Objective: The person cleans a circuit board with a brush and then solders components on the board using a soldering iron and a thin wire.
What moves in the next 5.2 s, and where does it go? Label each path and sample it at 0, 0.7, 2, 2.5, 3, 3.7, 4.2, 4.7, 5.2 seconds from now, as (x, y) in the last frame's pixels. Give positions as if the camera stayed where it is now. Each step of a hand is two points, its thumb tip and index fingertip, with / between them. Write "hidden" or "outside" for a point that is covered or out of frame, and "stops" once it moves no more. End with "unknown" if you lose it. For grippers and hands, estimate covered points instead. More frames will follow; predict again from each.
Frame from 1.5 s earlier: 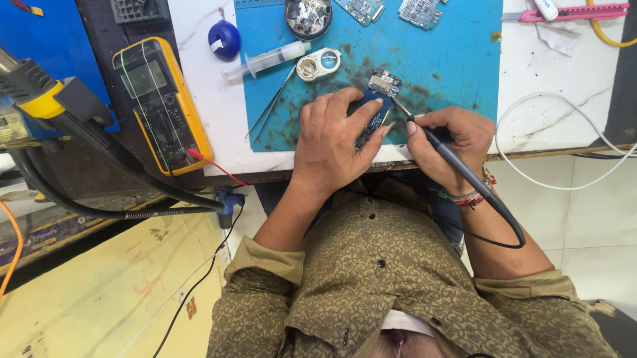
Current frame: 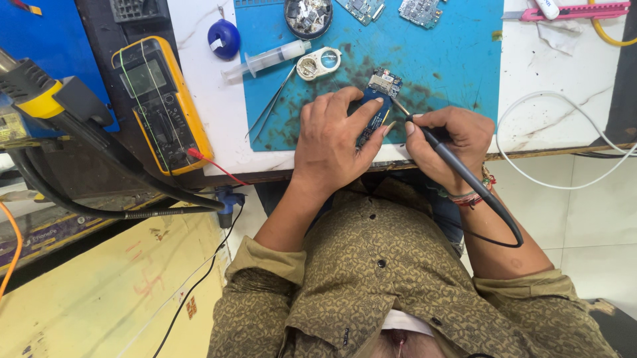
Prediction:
black soldering iron: (447, 155) (448, 155) (447, 155) (454, 158) (457, 159) (437, 162) stops
blue circuit board: (376, 105) (377, 105) (378, 106) (378, 104) (376, 120) (374, 113) stops
left hand: (384, 131)/(379, 100) (385, 132)/(378, 100) (385, 132)/(379, 101) (381, 128)/(377, 97) (373, 110)/(377, 76) (363, 123)/(361, 103) (364, 125)/(363, 110) stops
right hand: (412, 121)/(420, 121) (412, 123)/(419, 121) (412, 123)/(419, 119) (423, 124)/(433, 123) (428, 119)/(436, 116) (399, 134)/(410, 129) stops

